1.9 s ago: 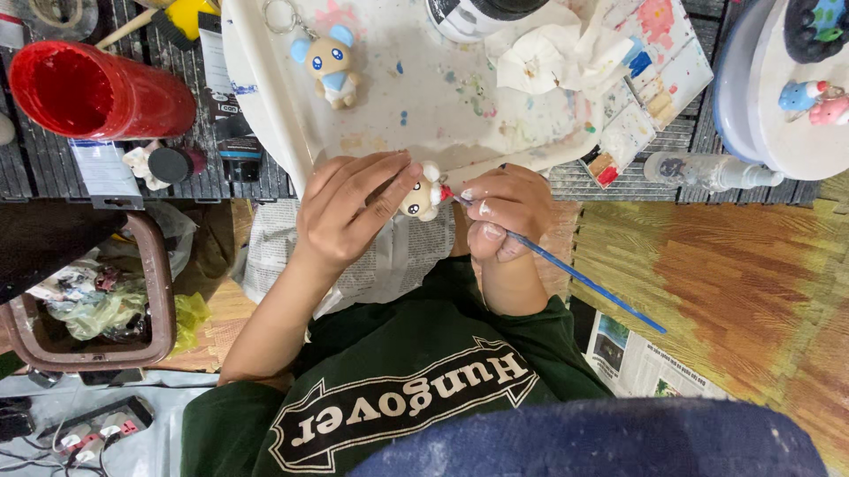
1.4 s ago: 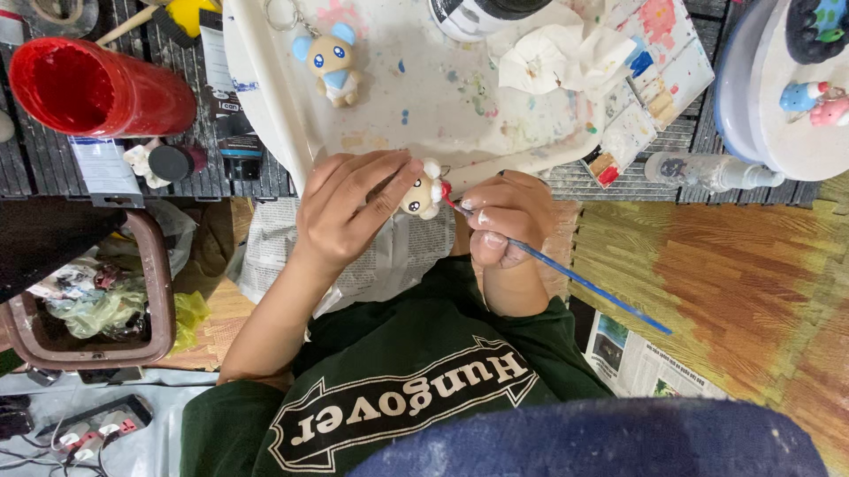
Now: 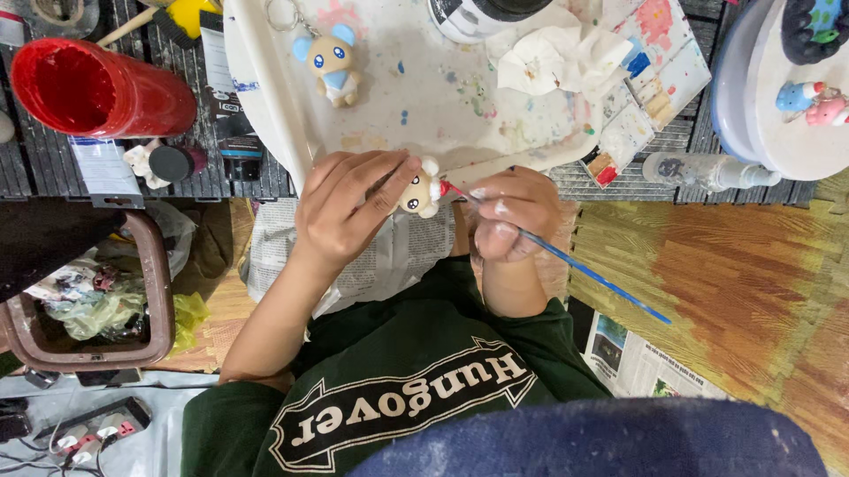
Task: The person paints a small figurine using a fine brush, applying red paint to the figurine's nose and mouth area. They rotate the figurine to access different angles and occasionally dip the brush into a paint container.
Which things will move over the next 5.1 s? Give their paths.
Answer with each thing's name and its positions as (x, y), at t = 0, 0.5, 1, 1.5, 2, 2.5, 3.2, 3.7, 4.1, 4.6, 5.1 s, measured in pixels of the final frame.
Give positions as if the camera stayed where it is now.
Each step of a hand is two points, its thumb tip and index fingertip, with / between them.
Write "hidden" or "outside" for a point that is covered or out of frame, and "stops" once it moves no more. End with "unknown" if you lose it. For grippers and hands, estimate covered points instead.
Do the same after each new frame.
blue-handled paintbrush: (557, 253) (590, 248) (709, 207) (698, 209) (676, 202) (630, 189) (572, 133) (563, 112) (561, 145) (567, 191) (565, 200)
right hand: (502, 219)/(496, 204) (530, 215)/(515, 206) (667, 176)/(675, 169) (663, 191)/(666, 192) (649, 184)/(653, 186) (613, 184)/(599, 176) (514, 145)/(510, 137) (505, 126)/(499, 126) (526, 146)/(516, 143) (514, 182)/(505, 166) (516, 193)/(501, 181)

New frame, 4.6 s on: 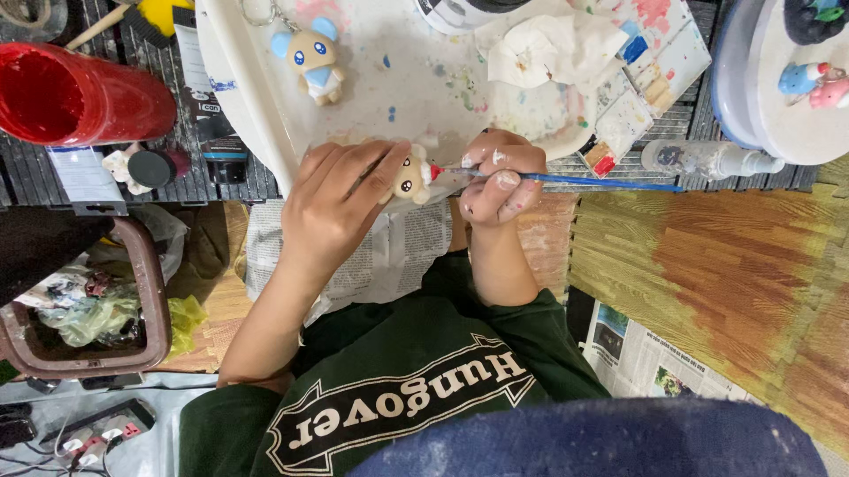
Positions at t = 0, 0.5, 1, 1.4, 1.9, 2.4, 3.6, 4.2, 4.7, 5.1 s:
beige figurine with red and white hat: (411, 175) (411, 173) (411, 174) (412, 175) (413, 179) (413, 182) (413, 185) (398, 182) (354, 159) (390, 190)
blue-handled paintbrush: (560, 179) (558, 189) (561, 160) (562, 150) (562, 124) (558, 99) (530, 87) (562, 107) (543, 109) (683, 215)
left hand: (390, 185)/(402, 144) (390, 186)/(401, 143) (391, 185)/(402, 144) (390, 186)/(403, 143) (391, 185)/(403, 150) (391, 184)/(406, 153) (391, 188)/(407, 157) (378, 190)/(390, 156) (340, 175)/(341, 133) (378, 199)/(385, 164)
right hand: (505, 171)/(496, 155) (507, 183)/(492, 171) (505, 162)/(495, 152) (504, 157)/(494, 149) (508, 136)/(497, 134) (509, 117)/(493, 120) (496, 99)/(485, 108) (541, 105)/(531, 102) (515, 106)/(506, 105) (654, 191)/(662, 192)

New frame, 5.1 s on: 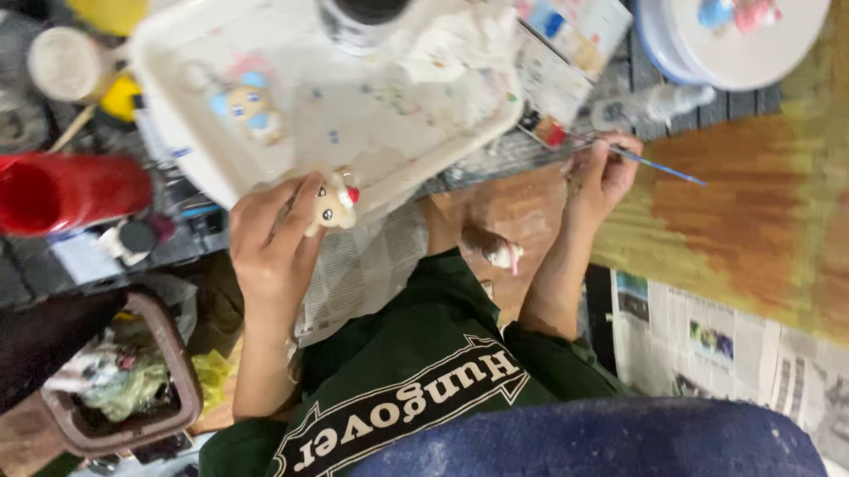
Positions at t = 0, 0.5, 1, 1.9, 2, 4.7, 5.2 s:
beige figurine with red and white hat: (332, 203) (364, 204) (356, 204) (354, 207) (354, 207) (171, 220) (179, 225)
blue-handled paintbrush: (634, 156) (599, 162) (599, 160) (588, 192) (588, 193) hidden hidden
left hand: (326, 214)/(316, 179) (351, 216)/(355, 179) (350, 214)/(348, 179) (351, 214)/(346, 180) (349, 215)/(346, 180) (179, 237)/(121, 203) (188, 237)/(128, 205)
right hand: (601, 141)/(609, 140) (570, 149)/(576, 147) (566, 148)/(573, 143) (557, 161)/(558, 168) (558, 161)/(559, 169) unknown

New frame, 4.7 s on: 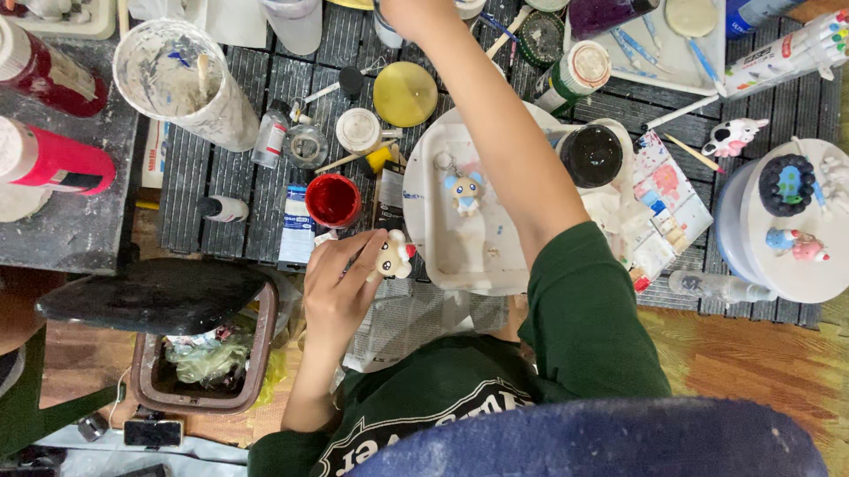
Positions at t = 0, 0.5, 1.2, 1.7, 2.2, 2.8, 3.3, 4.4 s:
beige figurine with red and white hat: (391, 256) (399, 262) (459, 289) (510, 291) (507, 291) (505, 290) (502, 285) (484, 290)
red-handled paintbrush: hidden hidden (718, 179) (644, 254) (631, 283) (705, 325) (699, 347) (575, 297)
left hand: (380, 268)/(380, 235) (390, 270)/(388, 238) (448, 294)/(459, 267) (492, 296)/(515, 270) (492, 297)/(514, 270) (490, 297)/(513, 268) (499, 293)/(510, 265) (468, 279)/(479, 274)

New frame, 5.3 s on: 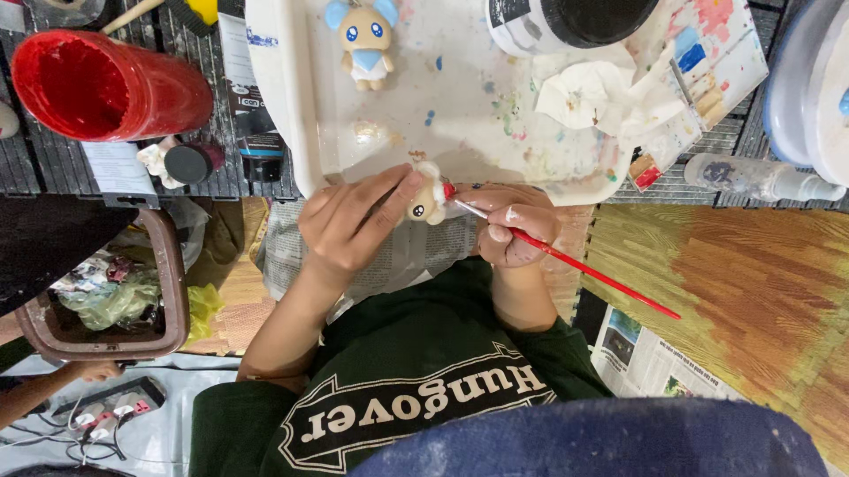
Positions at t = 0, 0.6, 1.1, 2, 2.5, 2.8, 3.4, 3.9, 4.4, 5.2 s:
red-handled paintbrush: (564, 257) (567, 258) (566, 258) (571, 256) (571, 256) (572, 256) (575, 249) stops
right hand: (492, 212)/(507, 204) (496, 228)/(506, 205) (494, 224)/(503, 206) (498, 228)/(505, 204) (498, 229)/(507, 205) (500, 229)/(508, 204) (498, 220)/(505, 198) stops

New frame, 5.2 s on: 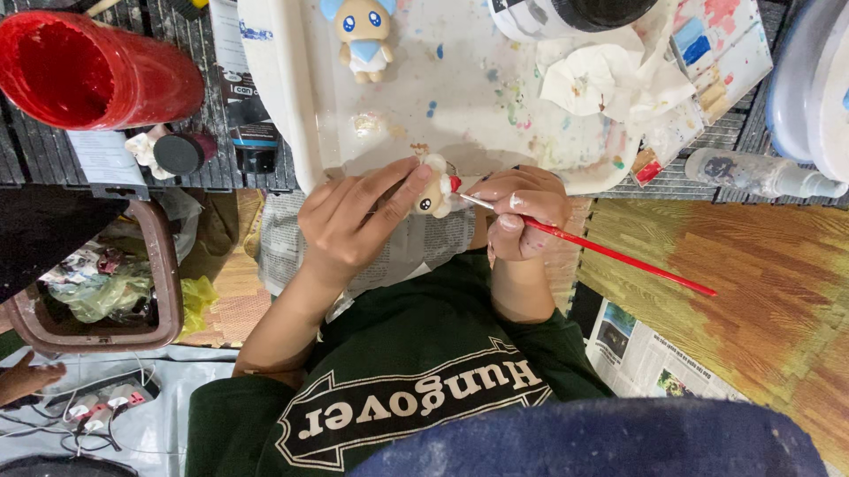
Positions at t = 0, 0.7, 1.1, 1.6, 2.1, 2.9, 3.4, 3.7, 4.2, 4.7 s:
beige figurine with red and white hat: (431, 189) (431, 189) (427, 180) (355, 124) (377, 121) (372, 117) (365, 121) (372, 124) (386, 132) (387, 132)
red-handled paintbrush: (584, 242) (587, 243) (615, 227) (657, 229) (674, 241) (651, 202) (667, 195) (668, 193) (684, 187) (697, 159)
left hand: (406, 182)/(425, 164) (407, 182)/(425, 165) (398, 175)/(415, 155) (357, 153)/(359, 106) (379, 149)/(372, 102) (377, 146)/(368, 95) (367, 148)/(360, 97) (374, 150)/(367, 105) (388, 158)/(386, 111) (389, 157)/(389, 111)
right hand: (504, 212)/(514, 191) (505, 212)/(514, 193) (552, 210)/(556, 192) (631, 183)/(627, 171) (657, 204)/(655, 205) (642, 180)/(643, 181) (654, 170)/(652, 174) (653, 168)/(653, 171) (668, 163)/(670, 164) (670, 146)/(670, 146)

